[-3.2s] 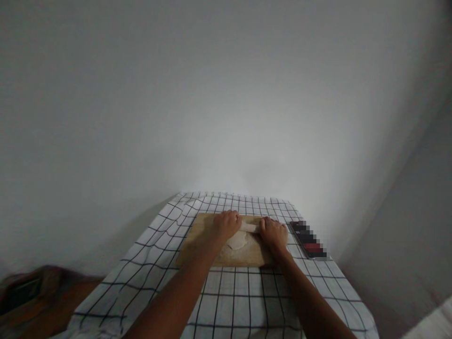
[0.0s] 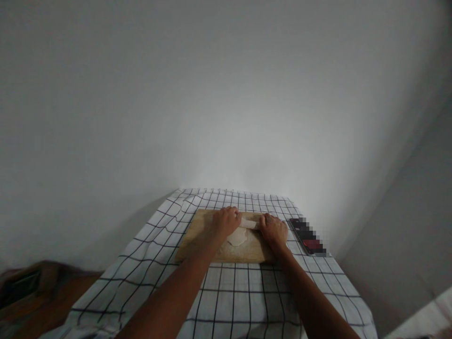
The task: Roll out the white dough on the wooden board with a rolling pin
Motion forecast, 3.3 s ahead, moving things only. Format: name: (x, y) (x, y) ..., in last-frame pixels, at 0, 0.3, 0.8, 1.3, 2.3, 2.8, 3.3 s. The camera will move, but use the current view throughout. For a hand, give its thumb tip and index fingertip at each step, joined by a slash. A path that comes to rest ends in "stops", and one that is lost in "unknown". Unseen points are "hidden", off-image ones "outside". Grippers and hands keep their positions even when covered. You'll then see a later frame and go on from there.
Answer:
wooden rolling pin: (249, 224) (249, 224) (249, 224) (248, 224) (248, 226) (248, 235) (250, 231)
left hand: (237, 212)/(236, 214) (237, 213)/(236, 214) (238, 213)/(236, 214) (237, 213)/(236, 214) (238, 217)/(239, 214) (235, 234)/(238, 224) (238, 224)/(238, 223)
right hand: (264, 217)/(265, 221) (264, 217)/(264, 221) (264, 217)/(264, 221) (264, 217)/(264, 221) (263, 220)/(262, 219) (265, 236)/(263, 234) (265, 224)/(264, 228)

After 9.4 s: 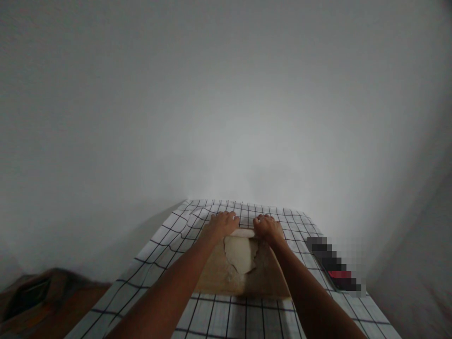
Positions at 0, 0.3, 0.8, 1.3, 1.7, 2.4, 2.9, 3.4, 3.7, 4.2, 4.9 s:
wooden rolling pin: (244, 233) (245, 234) (245, 245) (246, 250) (248, 243) (249, 234) (250, 235) (248, 238) (248, 243) (248, 244) (250, 238)
left hand: (237, 218)/(236, 217) (237, 223)/(235, 221) (236, 239)/(233, 238) (235, 245)/(233, 244) (238, 235)/(233, 237) (241, 220)/(235, 223) (237, 223)/(234, 225) (237, 230)/(234, 233) (237, 234)/(233, 238) (238, 236)/(233, 240) (238, 232)/(237, 233)
right hand: (257, 219)/(258, 221) (259, 227)/(258, 229) (261, 244)/(260, 244) (260, 253)/(262, 251) (264, 238)/(263, 242) (263, 225)/(264, 230) (264, 228)/(264, 233) (265, 235)/(263, 238) (266, 242)/(263, 245) (264, 247)/(263, 247) (266, 235)/(265, 238)

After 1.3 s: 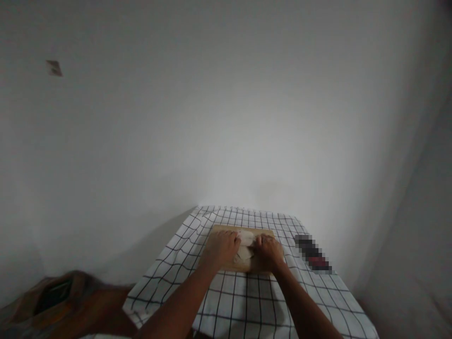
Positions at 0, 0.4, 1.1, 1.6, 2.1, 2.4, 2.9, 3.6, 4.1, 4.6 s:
wooden rolling pin: (246, 242) (248, 238) (249, 232) (250, 233) (249, 235) stops
left hand: (238, 237)/(237, 238) (241, 231)/(237, 234) (243, 221)/(238, 224) (240, 223)/(238, 226) (240, 228)/(237, 231) (240, 231)/(237, 235) (240, 232)/(237, 236) (240, 230)/(240, 231) (241, 228)/(238, 231) unknown
right hand: (257, 244)/(259, 244) (260, 233)/(260, 237) (260, 225)/(262, 230) (261, 227)/(262, 232) (261, 232)/(260, 235) (262, 237)/(260, 240) (260, 240)/(260, 241) (262, 232)/(262, 235) stops

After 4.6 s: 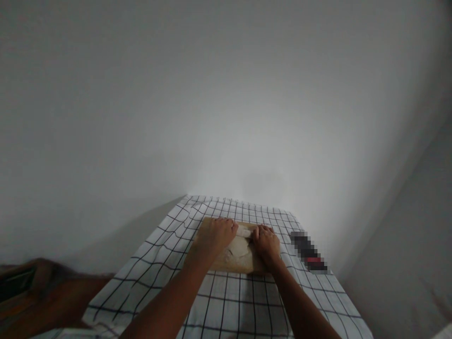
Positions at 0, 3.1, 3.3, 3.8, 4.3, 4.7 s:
wooden rolling pin: (244, 233) (241, 235) (242, 236) (241, 243) (240, 241) (241, 234)
right hand: (258, 229)/(257, 232) (257, 234)/(254, 236) (257, 234)/(254, 237) (255, 239)/(253, 242) (254, 236)/(251, 240) (256, 229)/(252, 232)

